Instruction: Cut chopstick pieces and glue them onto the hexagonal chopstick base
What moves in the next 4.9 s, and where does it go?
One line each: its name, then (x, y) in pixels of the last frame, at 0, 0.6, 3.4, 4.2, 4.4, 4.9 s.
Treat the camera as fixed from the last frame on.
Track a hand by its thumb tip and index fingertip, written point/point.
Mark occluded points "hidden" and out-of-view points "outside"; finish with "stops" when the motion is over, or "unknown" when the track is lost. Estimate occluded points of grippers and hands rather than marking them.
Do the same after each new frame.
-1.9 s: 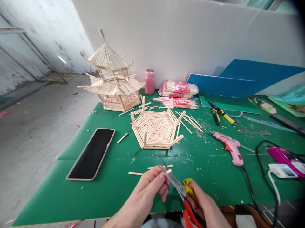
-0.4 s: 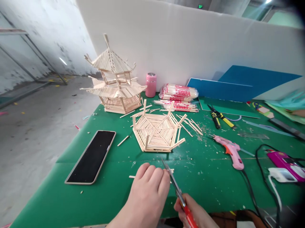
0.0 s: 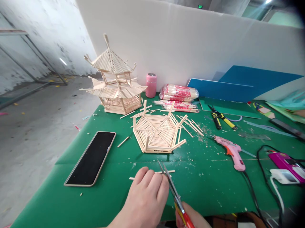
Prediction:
red and yellow scissors: (187, 198) (195, 189) (208, 165) stops
left hand: (162, 185)/(167, 183) (160, 174)/(162, 178) (178, 182)/(175, 184) (176, 178)/(176, 182) (152, 169)/(151, 178) (137, 116)/(137, 118)

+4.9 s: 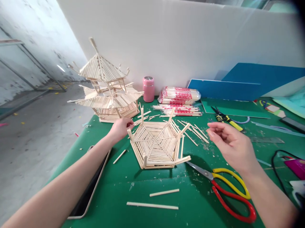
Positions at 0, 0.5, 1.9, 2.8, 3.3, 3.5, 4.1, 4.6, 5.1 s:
tiny chopstick piece: hidden hidden (178, 216) (170, 192) (177, 198) (177, 198) (178, 202) (179, 203) (177, 196)
short chopstick piece: hidden hidden (181, 215) (176, 195) (179, 202) (179, 201) (179, 204) (181, 205) (180, 195)
left hand: (135, 126)/(135, 128) (136, 127)/(137, 123) (180, 211)/(182, 219) (169, 195)/(171, 199) (180, 200)/(180, 211) (179, 198)/(180, 209) (179, 198)/(180, 219) (182, 204)/(182, 216) (181, 199)/(183, 204)
right hand: (210, 133)/(207, 126) (213, 140)/(211, 134) (183, 223)/(176, 212) (183, 196)/(180, 192) (182, 199)/(175, 197) (182, 198)/(175, 196) (183, 201)/(179, 203) (183, 204)/(179, 204) (180, 201)/(177, 197)

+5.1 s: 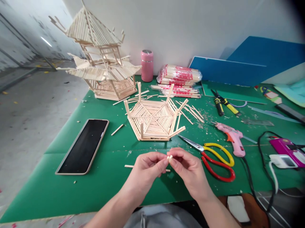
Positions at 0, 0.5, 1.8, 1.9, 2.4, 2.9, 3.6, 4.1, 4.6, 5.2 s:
red and yellow scissors: (207, 152) (207, 152) (207, 152) (207, 152) (207, 152) (207, 152) (207, 152) (206, 152) (210, 155) (197, 181)
tiny chopstick piece: (168, 158) (164, 154) (168, 161) (168, 160) (168, 158) (168, 159) (167, 156) (169, 158) (163, 157) (161, 155)
short chopstick piece: (171, 157) (167, 158) (169, 162) (170, 161) (169, 159) (169, 160) (169, 156) (171, 159) (165, 157) (163, 155)
left hand: (172, 160)/(173, 164) (168, 155)/(170, 162) (171, 162)/(169, 171) (171, 161)/(169, 170) (169, 157)/(168, 170) (169, 156)/(168, 170) (170, 156)/(169, 165) (173, 157)/(171, 165) (165, 157)/(164, 164) (161, 156)/(163, 160)
right hand: (171, 161)/(168, 158) (175, 162)/(167, 161) (171, 164)/(164, 162) (170, 163)/(165, 160) (171, 160)/(165, 159) (170, 161)/(165, 158) (171, 159)/(165, 153) (220, 161)/(215, 149) (221, 160)/(218, 156) (200, 214)/(195, 172)

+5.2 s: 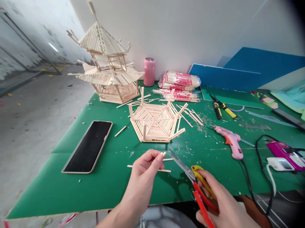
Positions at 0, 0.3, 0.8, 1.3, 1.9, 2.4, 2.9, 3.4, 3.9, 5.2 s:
red and yellow scissors: (196, 181) (189, 182) hidden hidden (193, 193) (191, 193) (190, 191) (188, 191) (186, 191) hidden
tiny chopstick piece: (162, 154) (166, 158) (170, 157) (171, 157) (171, 163) (173, 166) (170, 161) (170, 161) stops
short chopstick piece: (164, 155) (168, 158) (172, 157) (172, 157) (174, 163) (175, 167) (172, 163) (171, 162) (172, 161) (170, 159)
left hand: (162, 155)/(164, 159) (167, 158)/(170, 163) (174, 156)/(174, 165) (175, 156)/(175, 166) (173, 162)/(175, 173) (174, 169)/(177, 179) (174, 160)/(171, 171) (173, 161)/(168, 172) (172, 161)/(171, 171) (167, 162)/(170, 170)
right hand: (199, 212)/(195, 173) (192, 212)/(186, 173) unknown

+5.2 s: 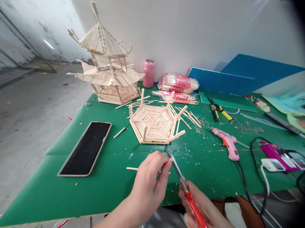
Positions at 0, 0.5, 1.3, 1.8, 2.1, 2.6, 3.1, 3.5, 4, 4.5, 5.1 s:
red and yellow scissors: hidden hidden (186, 193) (185, 194) (186, 196) (185, 191) (183, 188) (190, 181) (188, 179) (184, 184) (184, 188)
tiny chopstick piece: (171, 160) (170, 160) (171, 161) (171, 162) (171, 161) (170, 159) (168, 158) (161, 154) (154, 151) stops
short chopstick piece: (172, 161) (171, 161) (173, 163) (172, 162) (172, 164) (172, 160) (171, 159) (176, 152) (173, 153) (168, 159) (169, 162)
left hand: (168, 164)/(172, 172) (168, 163)/(170, 172) (171, 163)/(173, 170) (167, 167)/(174, 169) (165, 168)/(175, 167) (170, 160)/(173, 170) (169, 161)/(171, 170) (158, 155)/(160, 162) (154, 155)/(154, 157) (166, 156)/(170, 172) (170, 164)/(171, 179)

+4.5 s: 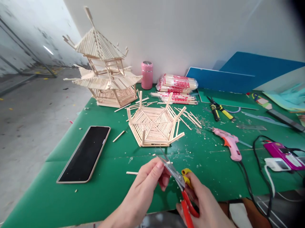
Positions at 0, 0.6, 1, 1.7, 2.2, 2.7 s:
red and yellow scissors: (185, 188) (186, 192) (187, 198) (195, 202) (196, 206) hidden
short chopstick piece: (167, 163) (169, 166) (171, 169) (185, 174) (186, 175) (188, 183)
left hand: (165, 161)/(169, 177) (169, 169)/(171, 185) (166, 172)/(165, 190) (179, 180)/(178, 198) (180, 186)/(183, 191) (182, 188)/(188, 191)
right hand: (176, 206)/(180, 188) (178, 211)/(179, 190) (175, 208)/(174, 193) (186, 201)/(181, 204) (183, 191)/(177, 208) unknown

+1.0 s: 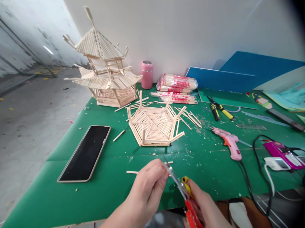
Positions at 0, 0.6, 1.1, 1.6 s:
red and yellow scissors: (186, 197) (195, 201) (196, 205) hidden
short chopstick piece: (170, 168) (185, 173) (185, 174) (188, 182)
left hand: (165, 171)/(165, 189) (179, 179)/(178, 197) (180, 185)/(183, 190) (182, 187)/(188, 190)
right hand: (175, 208)/(174, 192) (186, 200)/(181, 204) (183, 190)/(176, 207) unknown

